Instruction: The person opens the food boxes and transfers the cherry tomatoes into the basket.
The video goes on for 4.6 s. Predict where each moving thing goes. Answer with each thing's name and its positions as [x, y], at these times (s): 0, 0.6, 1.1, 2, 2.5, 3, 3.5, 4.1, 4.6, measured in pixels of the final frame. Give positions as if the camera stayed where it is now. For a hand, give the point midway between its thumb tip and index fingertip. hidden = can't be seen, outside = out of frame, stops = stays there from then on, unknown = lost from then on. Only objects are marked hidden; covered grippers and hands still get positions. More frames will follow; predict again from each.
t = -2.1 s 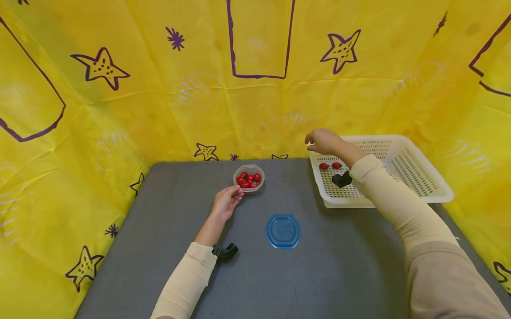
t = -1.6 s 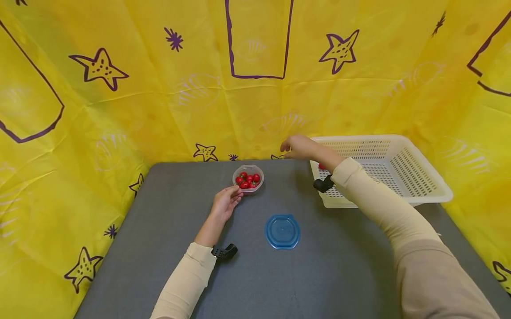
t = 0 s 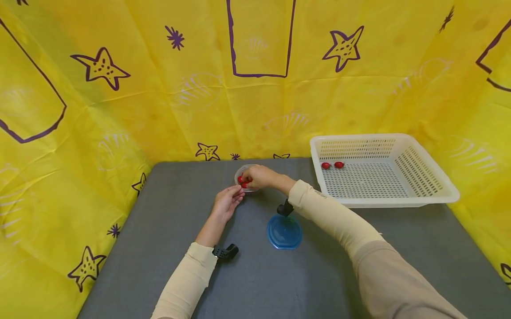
red cherry tomato: hidden hidden [247, 179] [253, 167] [261, 158] [278, 147] [304, 135] [325, 145] [330, 163]
right hand: [241, 185] [240, 186] [241, 182] [247, 171] [257, 161] [276, 148] [302, 136] [324, 145] [329, 162]

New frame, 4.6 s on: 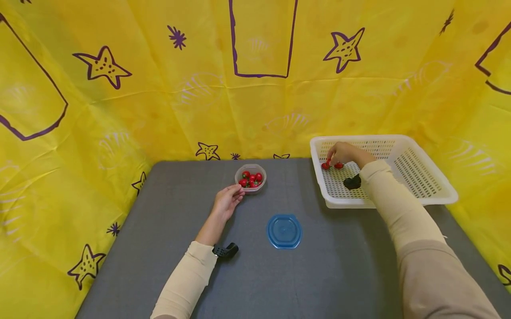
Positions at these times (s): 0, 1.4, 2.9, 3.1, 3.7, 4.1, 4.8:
red cherry tomato: [330, 163] [333, 176] stops
right hand: [329, 163] [324, 153] [272, 164] [264, 168] [250, 181] [250, 185] [250, 186]

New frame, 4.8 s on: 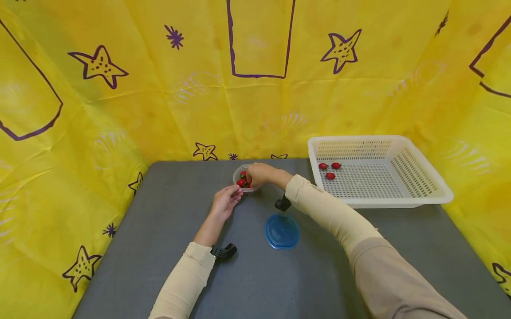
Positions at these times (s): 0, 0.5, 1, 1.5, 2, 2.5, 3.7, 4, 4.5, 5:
red cherry tomato: hidden hidden hidden hidden [248, 172] [247, 175] [251, 167] [255, 160] [265, 150] [280, 142]
right hand: [248, 186] [247, 183] [248, 183] [250, 184] [244, 177] [244, 179] [247, 171] [250, 164] [261, 152] [277, 143]

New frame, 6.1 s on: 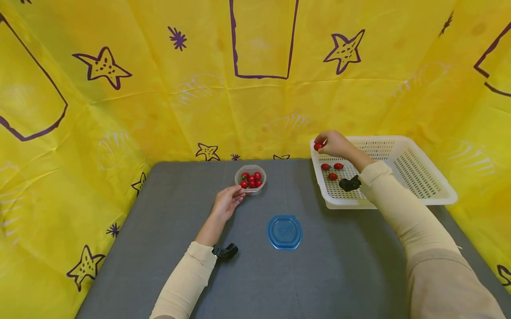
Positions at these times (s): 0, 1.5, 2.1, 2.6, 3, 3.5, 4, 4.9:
red cherry tomato: [319, 146] [343, 172] stops
right hand: [316, 147] [339, 171] [338, 173] [321, 154] [303, 153] [285, 155] [262, 163] [242, 181]

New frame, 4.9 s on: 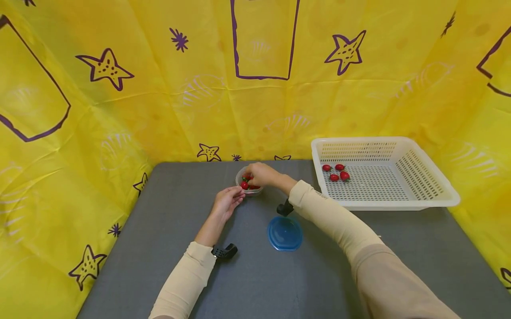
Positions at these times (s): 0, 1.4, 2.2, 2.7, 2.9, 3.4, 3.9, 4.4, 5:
red cherry tomato: hidden [247, 182] [249, 180] [253, 175] [254, 174] [256, 171] [257, 164] [262, 159] [275, 151]
right hand: [243, 181] [239, 189] [241, 186] [246, 181] [247, 179] [249, 176] [251, 169] [257, 161] [270, 153]

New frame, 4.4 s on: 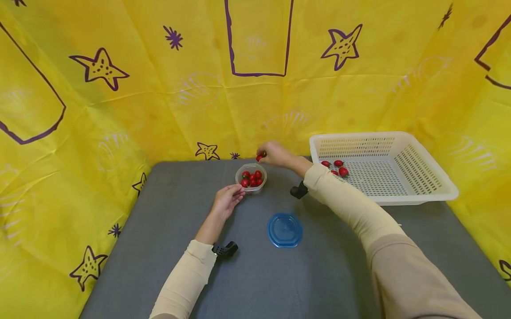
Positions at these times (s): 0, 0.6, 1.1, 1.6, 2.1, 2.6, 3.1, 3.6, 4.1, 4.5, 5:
red cherry tomato: [260, 157] [272, 149] [285, 143] [296, 141] [305, 142] [318, 140] [331, 142] [338, 145] [348, 156] [353, 167] [355, 172]
right hand: [255, 160] [268, 151] [281, 145] [293, 143] [303, 144] [316, 141] [330, 143] [337, 147] [348, 157] [353, 167] [351, 166]

